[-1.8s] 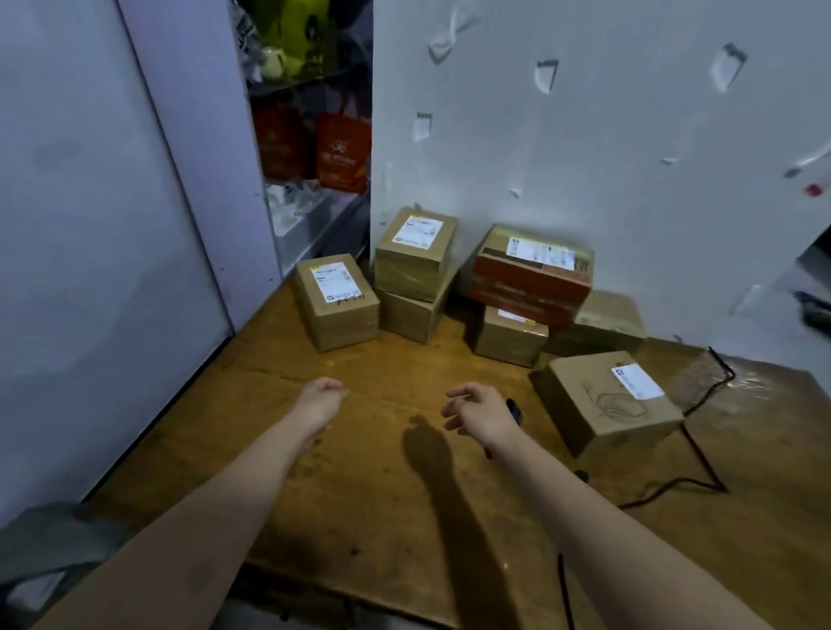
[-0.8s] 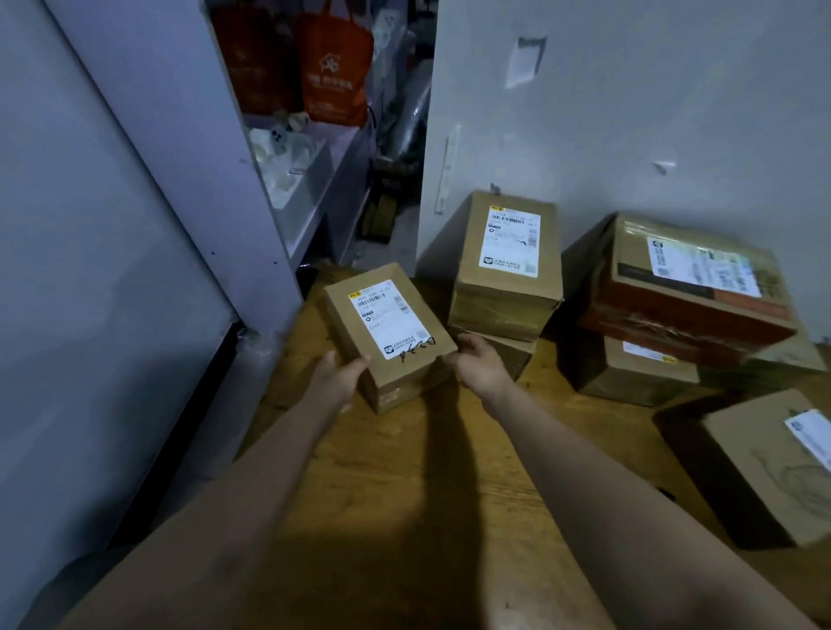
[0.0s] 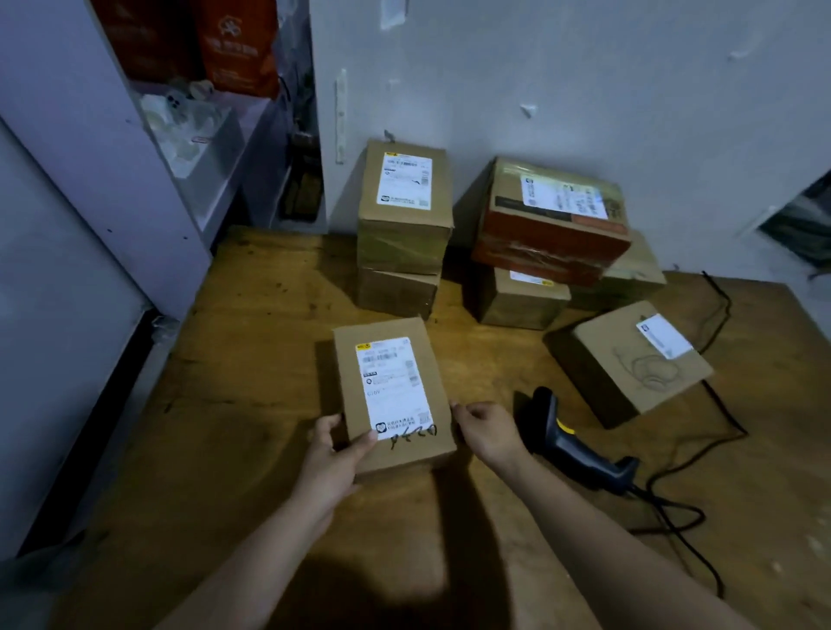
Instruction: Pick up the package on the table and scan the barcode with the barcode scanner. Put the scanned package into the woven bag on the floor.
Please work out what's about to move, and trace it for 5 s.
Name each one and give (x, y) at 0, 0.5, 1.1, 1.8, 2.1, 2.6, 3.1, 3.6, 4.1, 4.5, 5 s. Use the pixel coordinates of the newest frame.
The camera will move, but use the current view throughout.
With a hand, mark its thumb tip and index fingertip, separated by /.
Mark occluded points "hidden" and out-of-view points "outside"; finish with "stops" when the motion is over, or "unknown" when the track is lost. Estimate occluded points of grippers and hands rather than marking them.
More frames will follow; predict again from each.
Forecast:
brown cardboard box with handwriting: (393, 394) (492, 429) (490, 426) (488, 430) (489, 429) (491, 427) (464, 437) outside outside outside hidden
black corded barcode scanner: (575, 448) (581, 453) (647, 444) (612, 438) (596, 426) (568, 440) (577, 458) stops
left hand: (381, 433)/(353, 415) (481, 464)/(442, 444) (496, 450)/(442, 451) (471, 433)/(436, 427) (475, 432)/(441, 425) (463, 435)/(439, 417) (423, 527)/(410, 446) outside outside outside (31, 597)/(48, 530)
right hand: (459, 407)/(459, 432) (571, 472)/(576, 434) (577, 398)/(575, 416) (546, 391)/(554, 420) (542, 394)/(549, 405) (566, 461)/(575, 445) (541, 452)/(512, 416) outside outside outside (199, 537)/(193, 475)

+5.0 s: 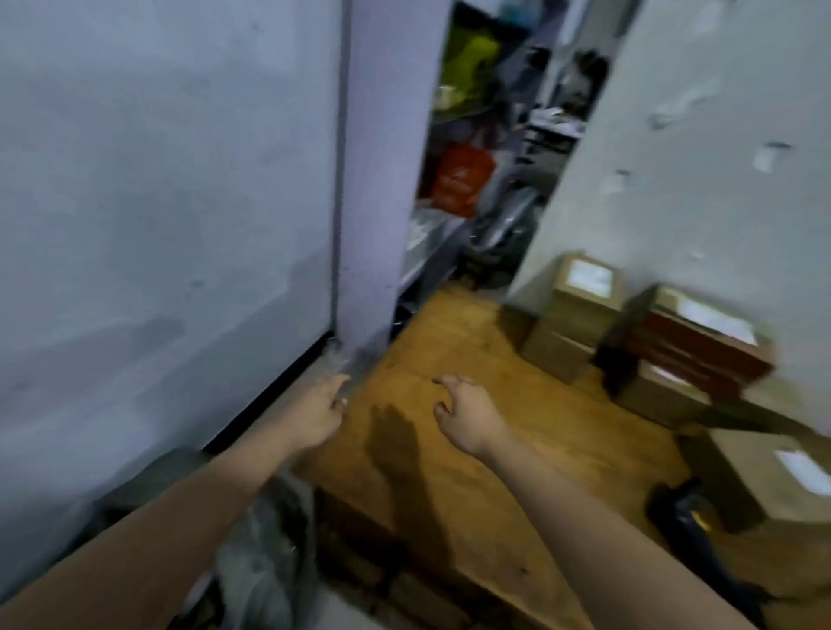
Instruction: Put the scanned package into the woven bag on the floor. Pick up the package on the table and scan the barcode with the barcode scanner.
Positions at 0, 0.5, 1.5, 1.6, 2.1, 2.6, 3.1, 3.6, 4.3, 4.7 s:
red and brown cardboard box: (699, 340) (699, 340) (695, 352) (696, 359) (607, 428) (598, 451) (597, 452) (596, 453) (593, 454) (558, 447)
black corded barcode scanner: (697, 539) (697, 539) (697, 539) (697, 539) (697, 539) (687, 527) (728, 495) (711, 404) (712, 405) (677, 502)
left hand: (360, 399)/(363, 378) (609, 368)/(605, 343) (671, 330)/(650, 343) (667, 338)/(654, 353) (587, 427)/(547, 415) (592, 451)/(545, 455) (611, 450)/(560, 444) (609, 448)/(556, 437) (609, 450)/(555, 440) (571, 445)/(524, 438)
right hand: (451, 401)/(448, 375) (706, 414)/(700, 396) (765, 347)/(772, 373) (764, 361)/(774, 379) (678, 412)/(681, 408) (661, 477)/(692, 479) (702, 464)/(705, 471) (676, 375)/(682, 387) (677, 369)/(683, 385) (674, 515)/(677, 515)

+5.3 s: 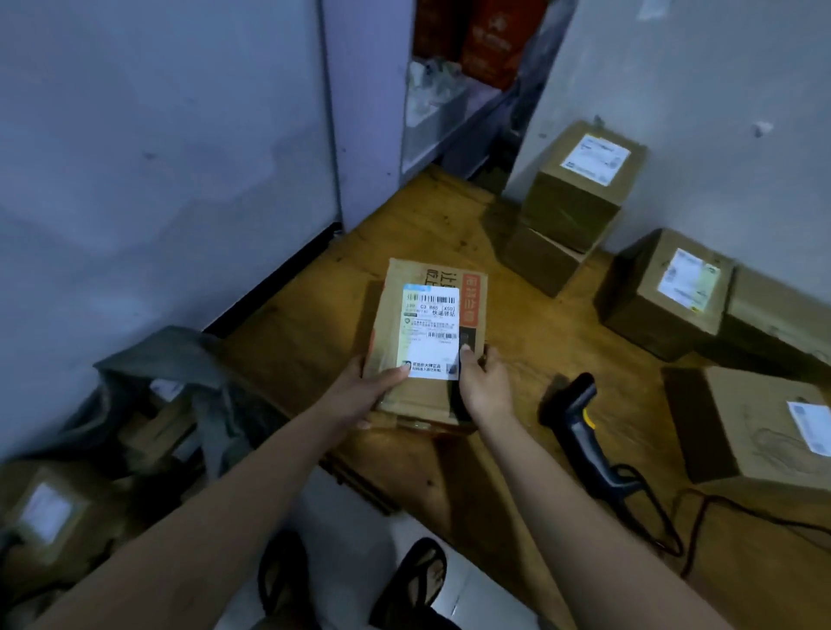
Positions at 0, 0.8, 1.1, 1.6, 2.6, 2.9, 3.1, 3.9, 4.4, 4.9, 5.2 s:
red and brown cardboard box: (427, 343) (139, 440) (160, 486) stops
brown taped box with white label: (582, 183) (582, 183) (582, 183) (582, 183) (582, 183) (592, 184) (589, 198) (575, 212) (465, 271) (476, 343) (512, 358)
left hand: (410, 362)/(379, 353) outside outside (91, 362)/(85, 370) (573, 180)/(550, 181) (584, 161)/(560, 177) (574, 186)/(556, 197) (523, 218)/(517, 207) (420, 301)/(417, 287) (437, 353)/(435, 342) (464, 382)/(461, 364)
right hand: (466, 347)/(469, 350) outside/(37, 380) (105, 420)/(103, 422) (233, 323)/(220, 327) (653, 228)/(646, 228) (629, 199)/(629, 207) (638, 209)/(630, 226) (624, 248)/(618, 244) (518, 301)/(517, 293) (523, 380)/(517, 370) (555, 415)/(543, 404)

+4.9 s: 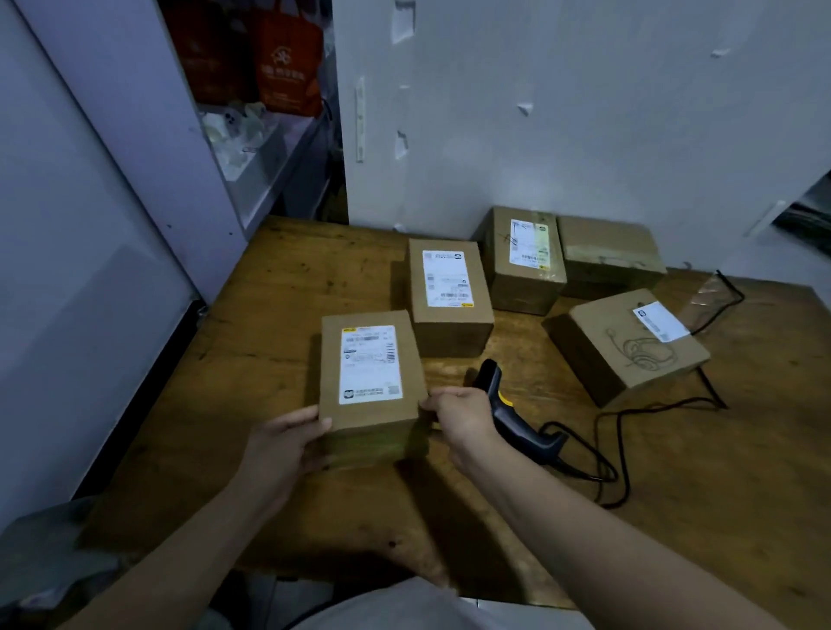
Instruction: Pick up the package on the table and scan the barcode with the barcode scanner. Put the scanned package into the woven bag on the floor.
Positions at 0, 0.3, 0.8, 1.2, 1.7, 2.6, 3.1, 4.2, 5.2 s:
brown taped box with white label: (371, 384) (411, 379) (416, 363) (418, 363) (415, 360) (417, 361) (407, 377) outside outside
black corded barcode scanner: (514, 418) (514, 418) (498, 405) (516, 377) (465, 337) (480, 352) (509, 405) hidden hidden
left hand: (334, 421)/(329, 407) (374, 433)/(365, 412) (415, 389)/(375, 372) (421, 400)/(387, 378) (429, 398)/(386, 376) (425, 399)/(381, 376) (415, 415)/(378, 395) outside outside
right hand: (425, 405)/(415, 400) (467, 420)/(454, 414) (490, 430)/(508, 397) (496, 359)/(497, 361) (434, 311)/(439, 325) (448, 334)/(462, 339) (502, 403)/(520, 387) outside outside

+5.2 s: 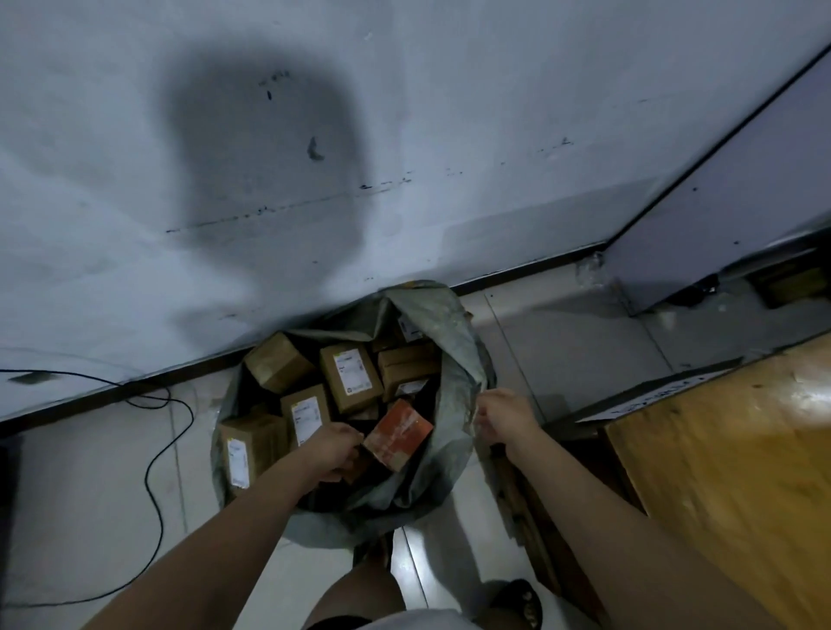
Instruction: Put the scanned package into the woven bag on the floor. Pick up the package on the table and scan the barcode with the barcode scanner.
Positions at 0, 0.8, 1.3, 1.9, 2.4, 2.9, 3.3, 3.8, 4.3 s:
left hand: (362, 436)/(368, 443) outside outside outside outside outside outside outside outside
right hand: (485, 406)/(482, 404) outside outside outside outside outside outside outside outside

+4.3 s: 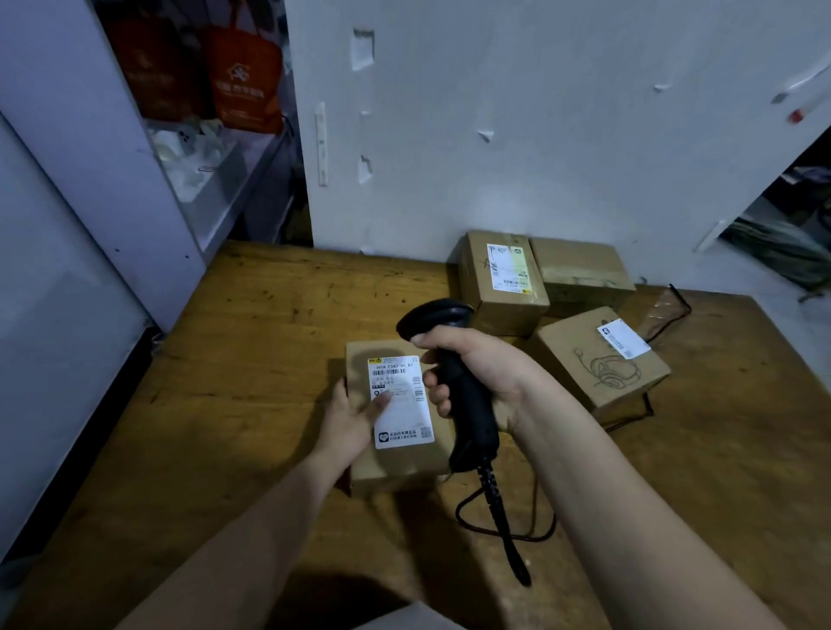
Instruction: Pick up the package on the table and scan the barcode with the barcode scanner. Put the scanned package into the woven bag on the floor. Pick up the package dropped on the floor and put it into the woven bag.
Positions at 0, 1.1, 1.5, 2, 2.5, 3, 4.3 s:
brown cardboard box with white label: (399, 413) (283, 459) outside outside outside stops
black corded barcode scanner: (460, 382) (497, 463) hidden hidden hidden hidden hidden
left hand: (400, 390)/(366, 378) (239, 507)/(246, 497) outside outside outside outside unknown
right hand: (407, 345)/(419, 363) (321, 441)/(320, 453) outside/(17, 610) outside outside outside outside

